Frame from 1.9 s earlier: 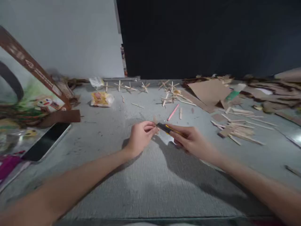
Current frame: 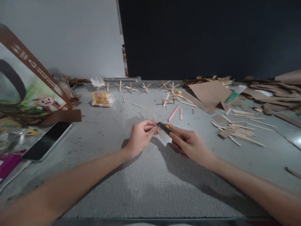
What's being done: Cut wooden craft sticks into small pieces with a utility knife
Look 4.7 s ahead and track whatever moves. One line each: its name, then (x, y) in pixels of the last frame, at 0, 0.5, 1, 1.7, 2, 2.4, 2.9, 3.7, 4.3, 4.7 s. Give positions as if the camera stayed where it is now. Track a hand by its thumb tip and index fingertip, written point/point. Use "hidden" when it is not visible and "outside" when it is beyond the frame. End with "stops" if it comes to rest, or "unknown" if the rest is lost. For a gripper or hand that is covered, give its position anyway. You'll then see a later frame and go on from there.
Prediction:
yellow and black utility knife: (169, 130) (175, 125) (171, 125) (172, 127) (175, 124) (171, 128) (168, 132) stops
wooden craft stick: (156, 124) (159, 125) (163, 134) (159, 130) (159, 126) (159, 127) (152, 123) stops
left hand: (160, 126)/(156, 128) (162, 129)/(159, 129) (164, 137)/(165, 136) (163, 130)/(160, 133) (166, 128)/(160, 128) (167, 129)/(162, 130) (160, 125)/(152, 124) (159, 127)/(153, 126) (158, 128)/(155, 125) (158, 129)/(156, 126)
right hand: (168, 133)/(161, 126) (170, 129)/(168, 132) (162, 131)/(165, 134) (164, 131)/(172, 138) (165, 128)/(174, 136) (163, 131)/(167, 139) (168, 136)/(160, 125) (169, 137)/(161, 123) stops

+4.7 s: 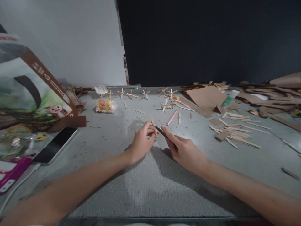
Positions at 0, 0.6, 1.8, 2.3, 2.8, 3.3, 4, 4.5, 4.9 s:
left hand: (158, 132)/(156, 129) (161, 131)/(154, 126) (157, 132)/(151, 129) (158, 131)/(152, 129) (152, 122)/(150, 129) (155, 124)/(152, 131) stops
right hand: (169, 142)/(160, 128) (167, 140)/(160, 128) (165, 141)/(159, 130) (166, 141)/(158, 131) (166, 141)/(157, 131) (167, 140)/(159, 130) (165, 141)/(157, 132) stops

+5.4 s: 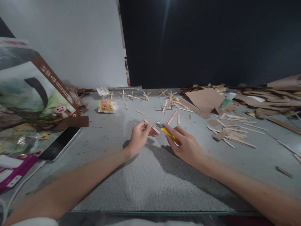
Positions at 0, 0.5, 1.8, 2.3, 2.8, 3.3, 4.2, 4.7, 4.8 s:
yellow and black utility knife: (168, 132) (170, 136) (173, 131) (177, 126) (176, 131) (166, 128) (165, 127) (170, 118) (171, 116)
wooden craft stick: (152, 127) (160, 137) (156, 129) (163, 134) (158, 126) (154, 121) (157, 122) (150, 120) (149, 119)
left hand: (155, 122)/(153, 130) (165, 133)/(160, 140) (157, 125)/(154, 132) (166, 138)/(160, 146) (160, 128)/(158, 136) (157, 124)/(154, 133) (158, 125)/(156, 134) (153, 121)/(152, 129) (152, 121)/(150, 128)
right hand: (168, 136)/(162, 126) (163, 137)/(165, 140) (163, 133)/(167, 138) (170, 128)/(168, 130) (169, 132)/(168, 126) (166, 129)/(156, 124) (166, 128)/(156, 123) (170, 119)/(167, 118) (167, 121)/(167, 114)

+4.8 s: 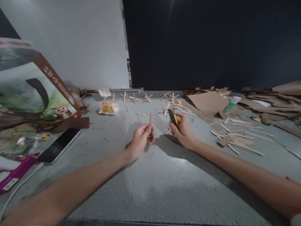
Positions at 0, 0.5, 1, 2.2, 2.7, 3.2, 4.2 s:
yellow and black utility knife: (174, 119) (171, 117) (169, 115) (169, 127) stops
wooden craft stick: (150, 122) (151, 123) (151, 123) (155, 124) stops
left hand: (154, 124)/(152, 131) (154, 124)/(153, 132) (155, 124)/(154, 132) (157, 126)/(158, 133) stops
right hand: (169, 124)/(170, 117) (170, 122)/(167, 115) (168, 124)/(168, 124) (170, 130)/(165, 126) stops

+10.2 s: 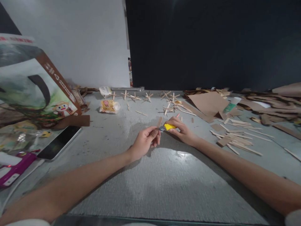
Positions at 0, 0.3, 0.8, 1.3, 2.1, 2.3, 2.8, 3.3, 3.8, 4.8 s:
yellow and black utility knife: (168, 127) (169, 127) (168, 127) (169, 127) (169, 125) (172, 121) (174, 122) (169, 131) (163, 137) (161, 136)
wooden craft stick: (158, 126) (158, 126) (159, 125) (159, 125) (155, 122) (153, 122) (155, 123) (152, 129) stops
left hand: (160, 128)/(159, 137) (161, 128)/(159, 137) (160, 129)/(159, 136) (160, 129)/(159, 136) (156, 126)/(157, 132) (154, 126)/(154, 132) (157, 127)/(158, 132) (150, 130)/(151, 133) stops
right hand: (169, 131)/(162, 127) (169, 130)/(162, 127) (169, 130)/(162, 127) (168, 130)/(164, 128) (169, 128)/(164, 125) (170, 124)/(167, 123) (172, 123)/(169, 124) (166, 133)/(166, 125) (164, 140)/(158, 131) (162, 141)/(157, 131)

